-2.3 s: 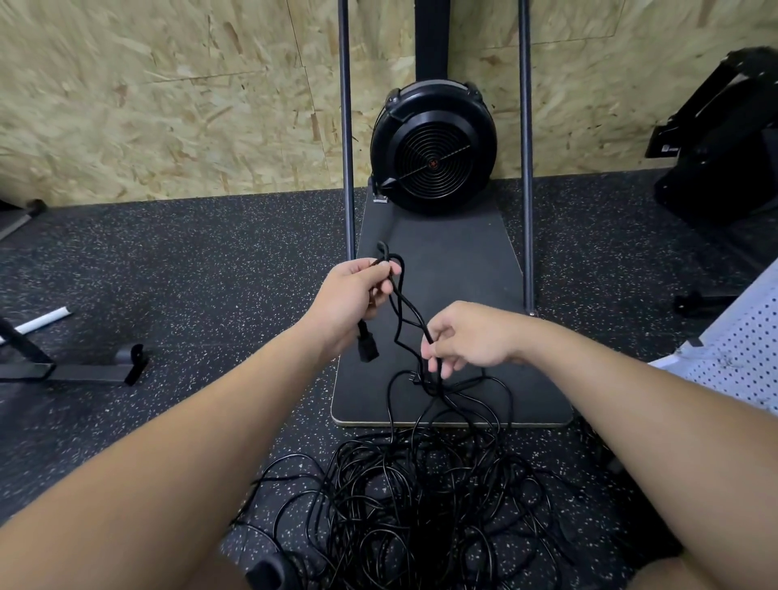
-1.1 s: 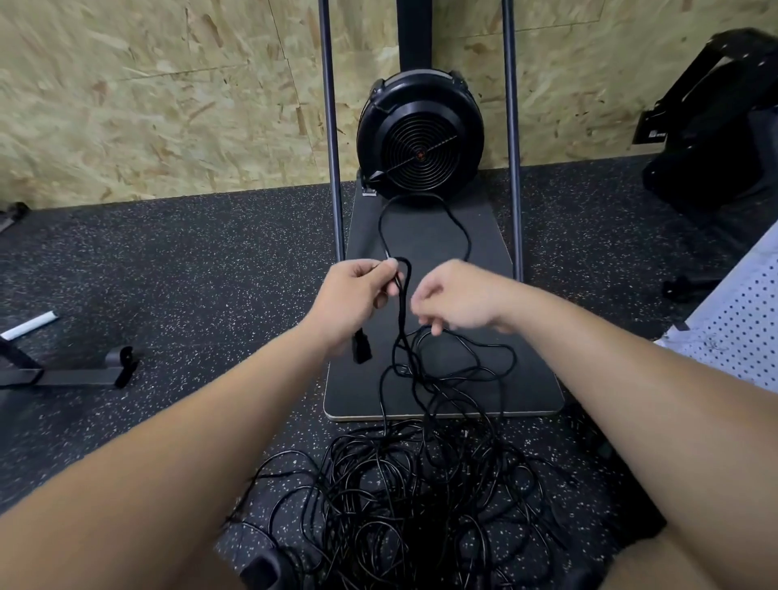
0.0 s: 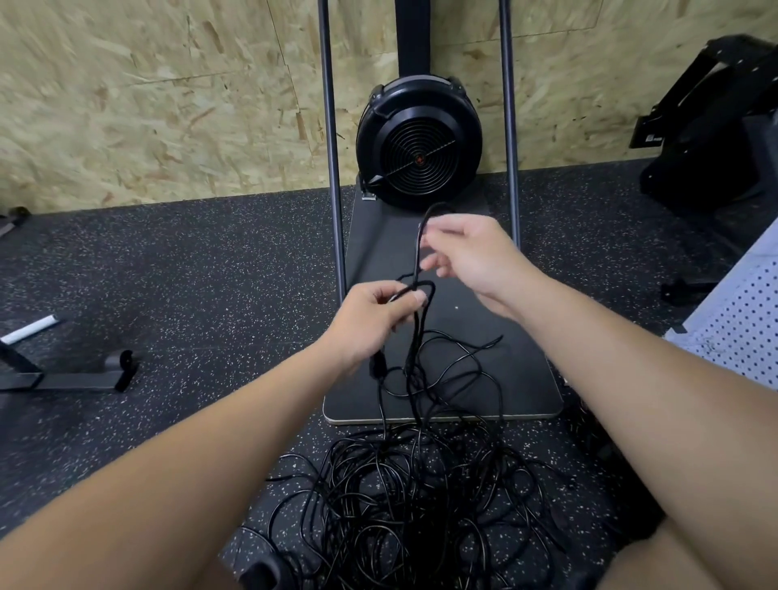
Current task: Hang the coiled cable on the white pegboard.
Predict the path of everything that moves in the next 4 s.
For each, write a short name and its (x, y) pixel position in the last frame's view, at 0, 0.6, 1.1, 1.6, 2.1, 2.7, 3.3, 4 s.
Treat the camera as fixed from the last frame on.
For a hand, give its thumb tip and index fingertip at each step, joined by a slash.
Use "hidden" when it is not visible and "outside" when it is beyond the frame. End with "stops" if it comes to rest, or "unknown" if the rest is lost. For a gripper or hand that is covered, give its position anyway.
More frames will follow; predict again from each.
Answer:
black power cable: (418, 286) (386, 274) (393, 282) (391, 268) (396, 274) (349, 260) (387, 293) (365, 285)
left hand: (420, 296)/(414, 313) (366, 251)/(383, 264) (364, 281)/(376, 300) (378, 261)/(390, 285) (410, 287)/(431, 310) (356, 235)/(367, 257) (382, 260)/(401, 311) (410, 305)/(385, 300)
right hand: (433, 240)/(421, 239) (438, 247)/(428, 271) (467, 229)/(453, 227) (398, 278)/(403, 298) (409, 203)/(411, 228) (393, 334)/(374, 324) (371, 312)/(386, 297) (408, 256)/(411, 265)

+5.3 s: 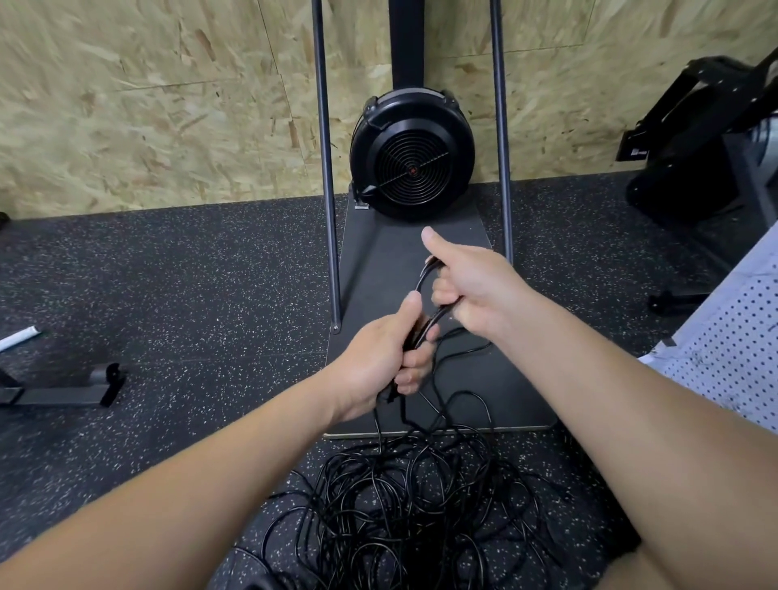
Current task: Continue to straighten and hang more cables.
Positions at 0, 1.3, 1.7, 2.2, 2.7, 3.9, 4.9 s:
black power cable: (419, 319) (382, 306) (354, 292) (396, 305) (386, 300) (382, 303) (399, 312)
left hand: (419, 292)/(433, 336) (410, 307)/(397, 332) (392, 296)/(367, 312) (426, 327)/(411, 334) (408, 301)/(399, 329) (419, 311)/(411, 325) (433, 313)/(430, 350)
right hand: (422, 231)/(445, 258) (409, 306)/(420, 290) (426, 328)/(428, 338) (423, 262)/(425, 273) (440, 250)/(440, 255) (404, 316)/(416, 293) (426, 263)/(420, 266)

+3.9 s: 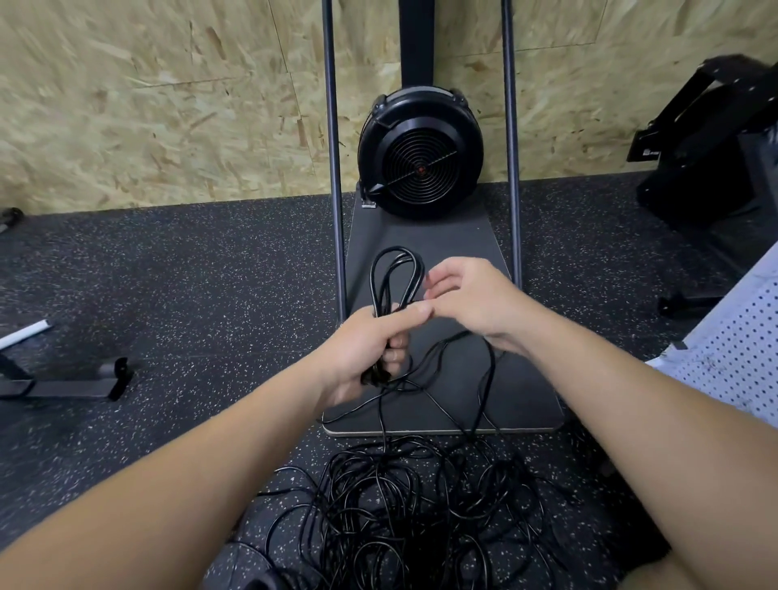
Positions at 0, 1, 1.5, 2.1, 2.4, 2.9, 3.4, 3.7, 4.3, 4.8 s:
black power cable: (389, 300) (406, 309) (399, 303) (342, 266) (362, 286) (382, 295) (377, 298) (356, 285) (397, 304) (381, 284)
left hand: (427, 309)/(419, 323) (441, 311)/(438, 349) (423, 305)/(417, 333) (361, 253)/(364, 283) (379, 277)/(378, 321) (420, 314)/(425, 316) (410, 326)/(396, 330) (396, 300)/(368, 307) (435, 328)/(419, 340) (416, 294)/(416, 307)
right hand: (412, 314)/(423, 291) (435, 261)/(428, 264) (433, 243)/(435, 240) (405, 392)/(405, 384) (385, 343)/(388, 331) (415, 305)/(415, 293) (435, 309)/(424, 306) (438, 337)/(446, 356) (430, 264)/(423, 281) (427, 249)/(425, 247)

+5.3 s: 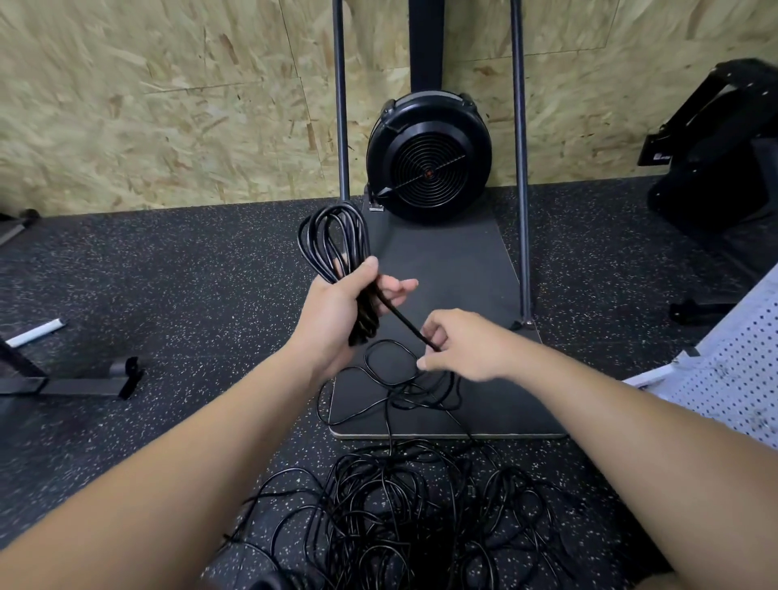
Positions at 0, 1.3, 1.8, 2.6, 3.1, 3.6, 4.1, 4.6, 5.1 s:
black power cable: (346, 265) (367, 284) (393, 297) (344, 281) (392, 309) (383, 294) (399, 301) (399, 297) (339, 271)
left hand: (377, 265)/(394, 287) (401, 294)/(388, 302) (427, 306)/(434, 313) (371, 293)/(375, 297) (390, 265)/(422, 324) (402, 298)/(410, 318) (425, 299)/(435, 325) (425, 309)/(428, 330) (367, 271)/(366, 288)
right hand: (416, 369)/(426, 344) (425, 315)/(434, 327) (429, 267)/(437, 268) (433, 382)/(440, 389) (433, 285)/(438, 301) (439, 299)/(446, 288) (425, 262)/(429, 256) (428, 255)/(436, 254) (416, 396)/(411, 375)

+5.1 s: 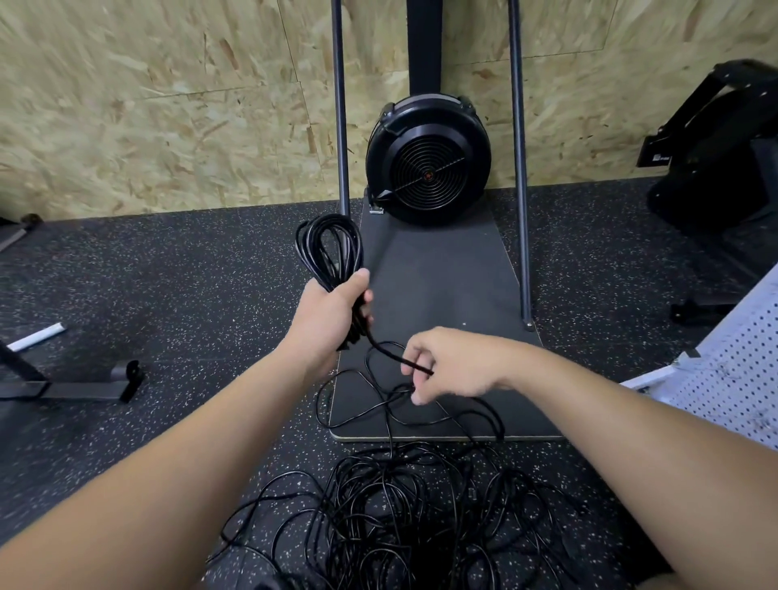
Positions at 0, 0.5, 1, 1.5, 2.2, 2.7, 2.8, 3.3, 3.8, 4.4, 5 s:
black power cable: (338, 274) (387, 306) (379, 303) (389, 309) (358, 279) (319, 262) (322, 263) (392, 318) (342, 275) (386, 300) (373, 283)
left hand: (366, 273)/(365, 291) (417, 298)/(411, 337) (406, 325)/(400, 325) (409, 297)/(421, 331) (392, 270)/(397, 307) (352, 254)/(344, 275) (353, 258)/(344, 279) (430, 354)/(423, 338) (373, 300)/(370, 295) (420, 311)/(428, 313) (404, 293)/(406, 308)
right hand: (415, 399)/(410, 378) (393, 325)/(426, 316) (438, 300)/(442, 292) (416, 272)/(420, 289) (417, 365)/(398, 321) (398, 342)/(393, 346) (398, 332)/(386, 331) (398, 314)/(418, 303) (425, 342)/(438, 351) (421, 271)/(424, 291) (431, 300)/(412, 296)

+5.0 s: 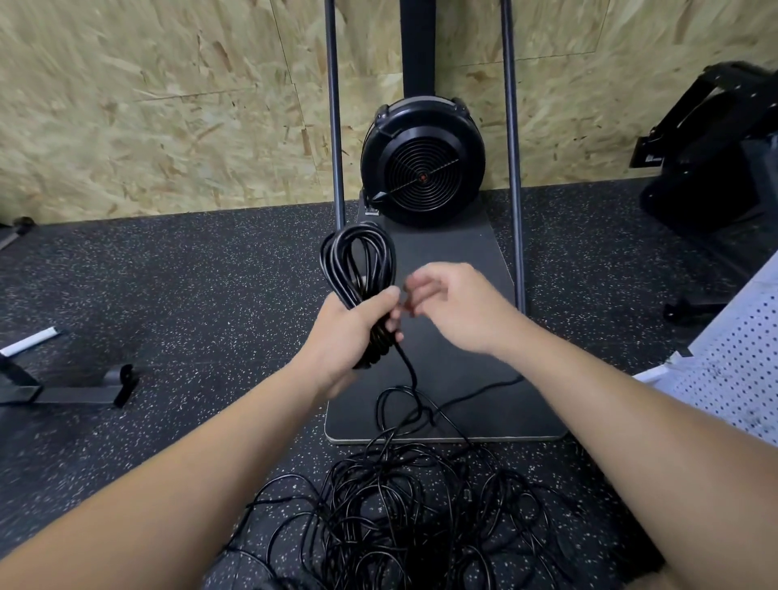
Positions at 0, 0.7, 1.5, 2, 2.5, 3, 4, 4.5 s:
black power cable: (365, 286) (344, 289) (350, 287) (332, 289) (373, 304) (365, 300) (329, 294) (329, 283)
left hand: (396, 295)/(398, 310) (370, 287)/(369, 317) (379, 316)/(382, 306) (365, 298)/(361, 311) (403, 316)/(407, 323) (395, 309)/(399, 316) (367, 297)/(355, 313) (369, 279)/(364, 294)
right hand: (423, 302)/(404, 298) (384, 325)/(392, 330) (420, 320)/(423, 317) (393, 293)/(403, 304) (416, 260)/(412, 277) (412, 280)/(403, 278) (408, 347)/(401, 324) (382, 314)/(385, 334)

